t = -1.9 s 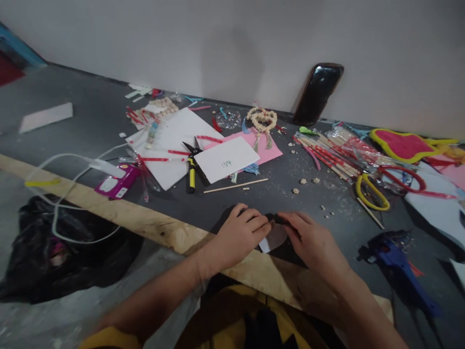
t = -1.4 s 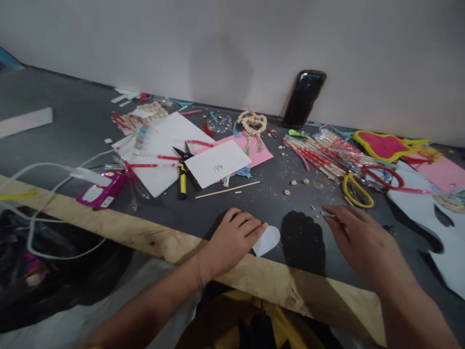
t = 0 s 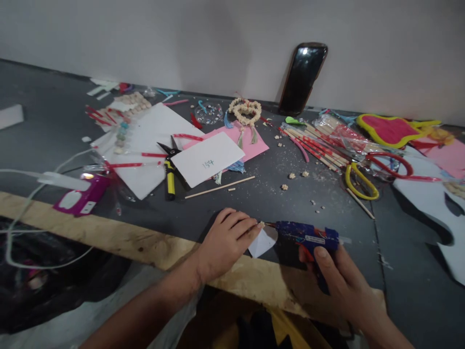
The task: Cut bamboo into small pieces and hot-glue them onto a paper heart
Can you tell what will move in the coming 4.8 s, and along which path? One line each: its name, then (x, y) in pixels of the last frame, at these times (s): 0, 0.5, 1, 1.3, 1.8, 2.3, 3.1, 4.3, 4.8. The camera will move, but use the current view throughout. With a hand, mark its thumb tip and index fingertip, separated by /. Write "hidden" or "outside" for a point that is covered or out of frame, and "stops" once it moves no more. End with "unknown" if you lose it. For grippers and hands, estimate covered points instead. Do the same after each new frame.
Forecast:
blue hot glue gun: (311, 239) (309, 238) (309, 239) (310, 239) (309, 240) (328, 238) (362, 236) stops
small bamboo flower cluster: (284, 187) (284, 187) (284, 187) (284, 187) (284, 187) (284, 187) (285, 185) (263, 224) (264, 223)

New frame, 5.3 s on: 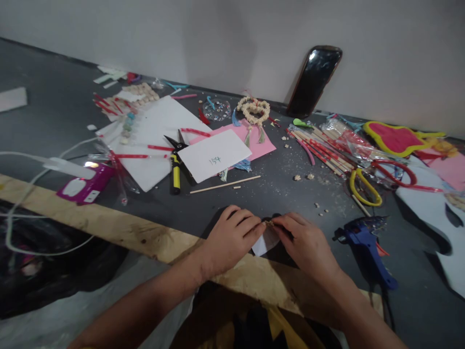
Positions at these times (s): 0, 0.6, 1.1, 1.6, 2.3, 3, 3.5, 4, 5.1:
small bamboo flower cluster: (297, 177) (297, 177) (297, 177) (294, 203) (287, 239) (287, 239) hidden hidden hidden
left hand: (257, 235)/(266, 227) (257, 235)/(267, 227) (256, 234)/(267, 227) (256, 234)/(268, 227) (254, 233)/(267, 227) (253, 234)/(267, 227) (253, 234)/(266, 228) (257, 258)/(263, 245) (285, 242)/(287, 239)
right hand: (277, 225)/(271, 225) (299, 218)/(291, 210) (309, 184)/(305, 175) (296, 204)/(291, 200) (338, 248)/(334, 240) (321, 251)/(312, 243) (277, 226)/(268, 224) (276, 226)/(267, 222) (366, 255)/(380, 239)

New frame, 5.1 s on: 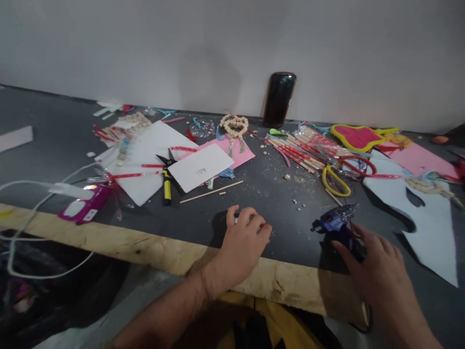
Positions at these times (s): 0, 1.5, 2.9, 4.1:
blue hot glue gun: (340, 227) (322, 261) (323, 261) (334, 237)
left hand: (266, 235)/(267, 232) (262, 235)/(262, 227) (259, 235)/(261, 225) (251, 236)/(256, 225)
right hand: (336, 237)/(349, 223) (316, 279)/(308, 251) (322, 280)/(309, 256) (330, 245)/(333, 222)

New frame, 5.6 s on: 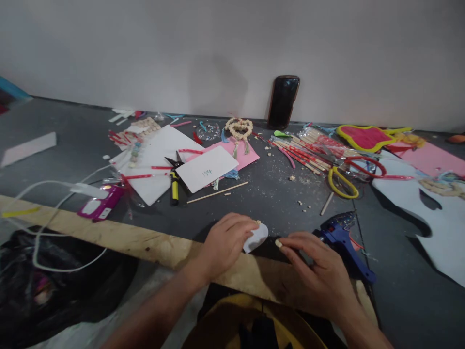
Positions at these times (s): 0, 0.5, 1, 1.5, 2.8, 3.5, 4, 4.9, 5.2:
white paper heart: (254, 237) (249, 234) (244, 232) stops
small bamboo flower cluster: (278, 242) (262, 225) (260, 223) (260, 224) (260, 223) (259, 223) (259, 224) hidden hidden
left hand: (252, 234)/(261, 230) (248, 233)/(260, 224) (251, 232)/(259, 226) (251, 233)/(259, 226) (251, 234)/(259, 227) (245, 230)/(255, 224) (239, 232)/(251, 225) (239, 236)/(250, 230) (233, 238)/(245, 231)
right hand: (285, 248)/(278, 245) (271, 228)/(266, 228) (269, 227)/(264, 226) (269, 227)/(263, 223) (267, 225)/(264, 224) (267, 225)/(264, 225) (266, 227)/(262, 219) (258, 227)/(249, 219) (259, 228)/(248, 221)

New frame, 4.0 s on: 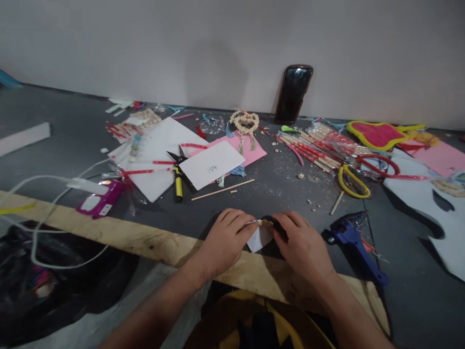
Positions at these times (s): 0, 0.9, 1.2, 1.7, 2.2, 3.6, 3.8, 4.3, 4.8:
small bamboo flower cluster: (269, 224) hidden hidden hidden hidden (279, 196) stops
left hand: (248, 232)/(260, 225) (248, 236)/(259, 230) (242, 238)/(253, 231) (208, 227)/(214, 216) (250, 238)/(256, 223) (245, 269)/(251, 248) (250, 271)/(253, 245) (272, 248)/(269, 222) (268, 225)/(271, 213)
right hand: (275, 227)/(271, 218) (268, 227)/(257, 219) (268, 228)/(256, 220) (268, 229)/(256, 221) (268, 230)/(258, 221) (284, 249)/(273, 239) (301, 248)/(292, 236) (341, 253)/(334, 240) (358, 264)/(356, 257)

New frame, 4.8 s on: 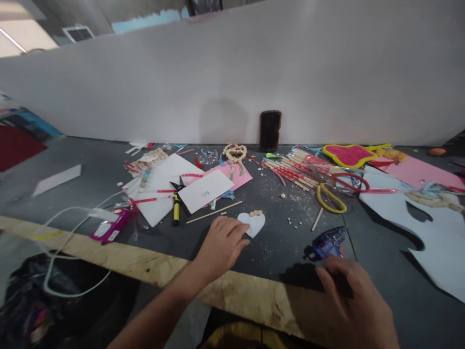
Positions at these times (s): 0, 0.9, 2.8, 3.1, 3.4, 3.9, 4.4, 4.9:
blue hot glue gun: (329, 247) (337, 254) hidden hidden (338, 290) (341, 289) (358, 271) (343, 258)
small bamboo flower cluster: (283, 195) hidden (276, 248) (276, 250) (276, 249) (276, 251) (272, 248) (280, 270)
left hand: (247, 241)/(251, 230) (284, 190)/(283, 189) (279, 255)/(277, 248) (279, 255)/(276, 249) (278, 254)/(276, 249) (277, 255)/(276, 249) (272, 252)/(273, 246) (281, 273)/(282, 259)
right hand: (324, 272)/(324, 267) (341, 266)/(341, 248) unknown

